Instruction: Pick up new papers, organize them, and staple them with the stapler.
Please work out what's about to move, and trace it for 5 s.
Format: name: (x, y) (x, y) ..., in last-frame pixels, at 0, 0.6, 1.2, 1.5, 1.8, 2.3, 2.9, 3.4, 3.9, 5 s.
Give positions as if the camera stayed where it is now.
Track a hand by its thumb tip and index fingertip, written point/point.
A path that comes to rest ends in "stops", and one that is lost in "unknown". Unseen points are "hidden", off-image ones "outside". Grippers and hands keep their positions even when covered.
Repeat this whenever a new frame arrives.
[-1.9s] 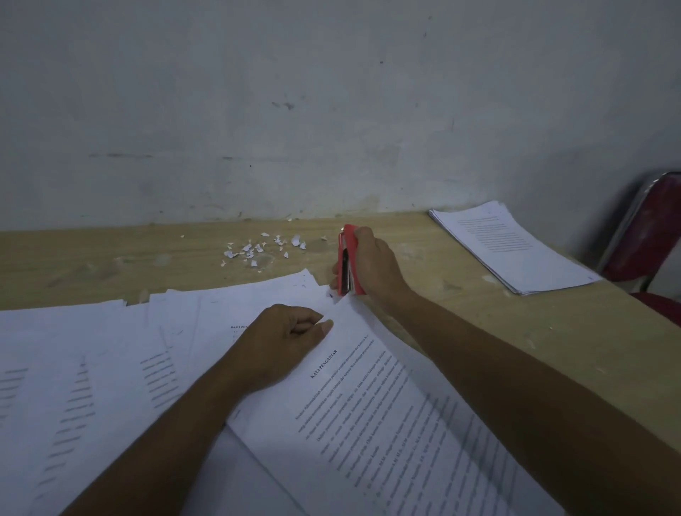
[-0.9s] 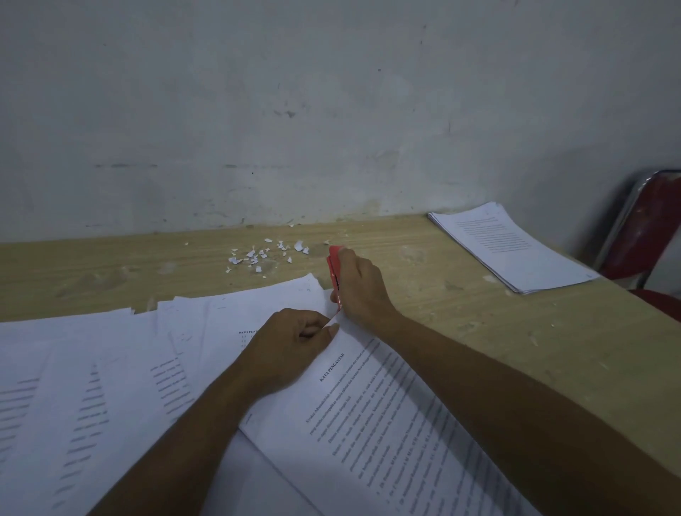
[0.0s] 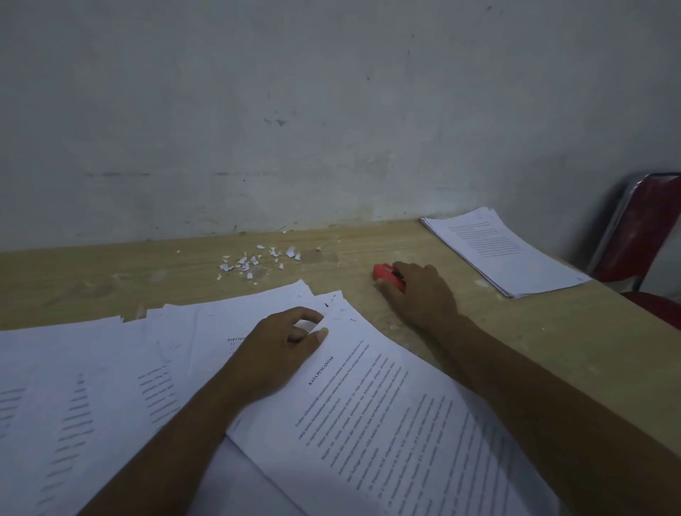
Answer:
paper set with paragraph text: (392, 431) (388, 434) (386, 443) (387, 448) (386, 447) (387, 444) (383, 439) (384, 443) (394, 451) (398, 446)
left hand: (326, 325)/(325, 323) (328, 327)/(329, 325) (319, 344)/(336, 335) (336, 336)/(336, 340) (335, 337)/(336, 339) (326, 325)/(336, 334) (330, 328)/(334, 336) (319, 320)/(331, 328) (331, 322)/(317, 337) (323, 321)/(335, 338)
right hand: (378, 279)/(394, 272) (363, 319)/(363, 301) (357, 351)/(359, 349) (356, 357)/(360, 352) (356, 355)/(360, 350) (367, 318)/(359, 326) (364, 315)/(362, 317) (368, 325)/(362, 322) (373, 348)/(364, 340) (387, 283)/(399, 268)

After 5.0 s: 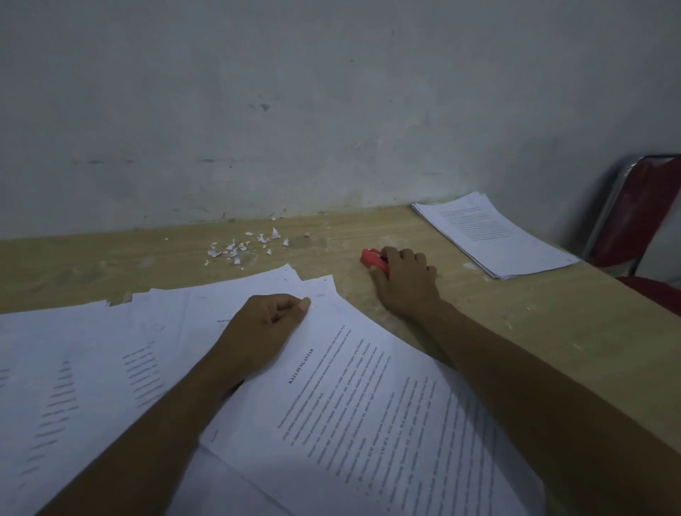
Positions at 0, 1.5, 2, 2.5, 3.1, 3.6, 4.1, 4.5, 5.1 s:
red stapler: (378, 263) (339, 331) (334, 323) (336, 327) (370, 308) (369, 273) (369, 285) stops
right hand: (373, 265)/(386, 252) (329, 316)/(337, 336) (327, 311)/(333, 320) (331, 304)/(331, 323) (371, 280)/(369, 305) (373, 277)/(380, 271) (323, 303)/(318, 297) (320, 309)/(317, 303) (321, 304)/(324, 307)

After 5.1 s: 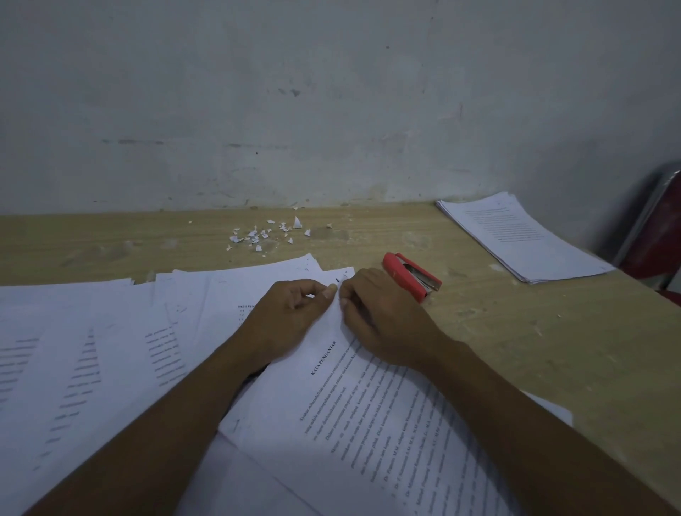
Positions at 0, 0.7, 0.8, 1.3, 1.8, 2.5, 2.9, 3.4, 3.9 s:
red stapler: (411, 276) (411, 276) (411, 276) (411, 276) (400, 265) (392, 257) (399, 254) (359, 250) (363, 257)
paper set with paragraph text: (394, 422) (392, 424) (393, 425) (398, 416) (393, 402) (397, 412) (392, 418) stops
left hand: (332, 285)/(340, 305) (334, 290)/(338, 313) (333, 288)/(339, 313) (332, 284)/(336, 308) (332, 285)/(336, 306) (342, 292)/(339, 305) (339, 291)/(342, 303) (338, 300)/(330, 289) (338, 299)/(332, 289)
right hand: (345, 295)/(347, 299) (337, 304)/(350, 314) (341, 303)/(352, 311) (352, 258)/(350, 262) (307, 212)/(315, 221) (374, 261)/(389, 251) (385, 255)/(402, 264) (366, 214)/(346, 260) (369, 222)/(348, 263)

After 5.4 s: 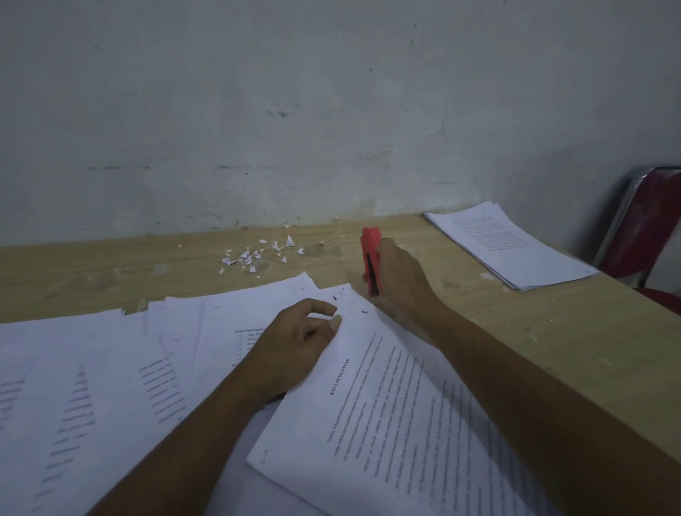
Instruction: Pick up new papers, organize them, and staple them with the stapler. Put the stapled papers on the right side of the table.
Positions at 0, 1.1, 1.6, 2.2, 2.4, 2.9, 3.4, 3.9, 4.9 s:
red stapler: (372, 262) (407, 270) stops
paper set with paragraph text: (415, 436) (427, 434) (440, 386) (535, 227) (548, 224) (521, 236) (508, 248) (515, 246) (515, 246)
paper set with table of contents: hidden hidden (217, 359) (217, 359) (217, 359) (217, 359) (217, 359) (217, 359) (299, 377)
left hand: (339, 315)/(340, 313) (345, 330)/(355, 324) (364, 264)/(358, 265) (505, 274)/(497, 265) (521, 261)/(514, 262) (519, 262)/(503, 266) (517, 261)/(492, 251) (506, 260)/(487, 257) (289, 365)/(222, 314)
right hand: (380, 243)/(367, 269) (414, 282)/(411, 282) (497, 339)/(484, 340) (589, 242)/(573, 243) (592, 234)/(582, 236) (564, 233)/(557, 231) (539, 243)/(548, 244) (540, 236)/(550, 231) (324, 352)/(366, 315)

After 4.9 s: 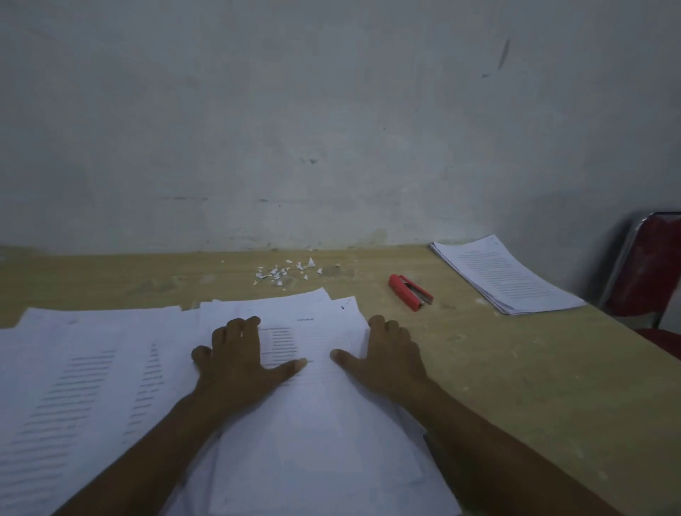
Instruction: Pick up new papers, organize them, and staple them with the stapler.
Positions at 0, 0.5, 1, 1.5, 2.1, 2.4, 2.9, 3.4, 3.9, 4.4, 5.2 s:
red stapler: (410, 291) (410, 291) (410, 291) (410, 291) (410, 291) (410, 291) (410, 291) (410, 291) (403, 284) (398, 283) (361, 279)
paper set with table of contents: (311, 388) (337, 372) (338, 323) (337, 258) (334, 288) (359, 355) (376, 389) (379, 424) (386, 439) (395, 443) (399, 440)
left hand: (306, 354)/(257, 314) (278, 337)/(248, 319) (289, 298)/(281, 304) (299, 233)/(308, 230) (305, 274)/(312, 272) (297, 279)/(287, 270) (342, 299)/(331, 309) (346, 323)/(350, 317) (343, 319)/(342, 315) (343, 318)/(345, 320) (343, 318)/(345, 322)
right hand: (333, 349)/(370, 324) (362, 332)/(369, 320) (386, 300)/(389, 280) (409, 234)/(404, 216) (392, 286)/(387, 267) (411, 341)/(393, 318) (422, 362)/(408, 346) (392, 322)/(394, 316) (400, 275)/(405, 279) (390, 278)/(407, 279) (363, 242)/(350, 277)

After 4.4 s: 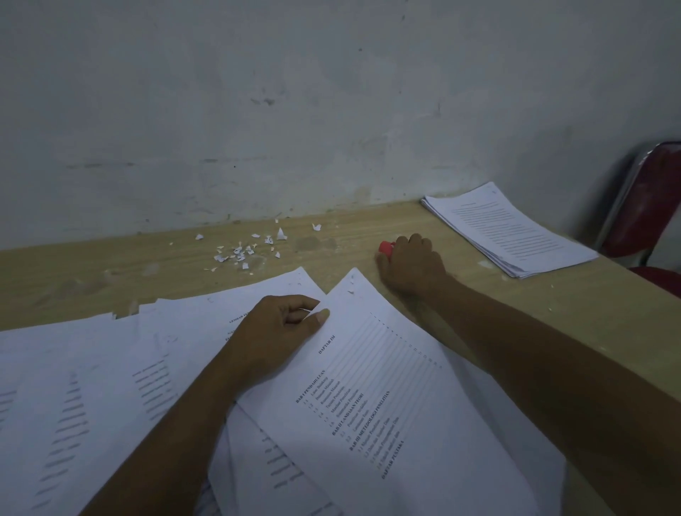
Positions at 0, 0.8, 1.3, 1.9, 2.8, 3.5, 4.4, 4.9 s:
red stapler: (389, 251) (346, 254) (342, 261) (337, 261) (399, 249) (412, 258) stops
paper set with table of contents: (394, 413) (392, 411) (392, 415) (391, 412) (391, 409) (391, 397) (450, 267) (537, 240)
left hand: (327, 311)/(329, 313) (326, 311)/(330, 314) (326, 311)/(329, 309) (326, 312)/(333, 312) (331, 317)/(333, 311) (331, 303)/(336, 299) (421, 277)/(418, 266) (512, 262)/(491, 248)
right hand: (381, 247)/(400, 246) (345, 208)/(332, 254) (344, 210)/(329, 267) (348, 209)/(330, 265) (387, 245)/(403, 250) (419, 327)/(402, 316) (518, 259)/(506, 239) (595, 272)/(582, 264)

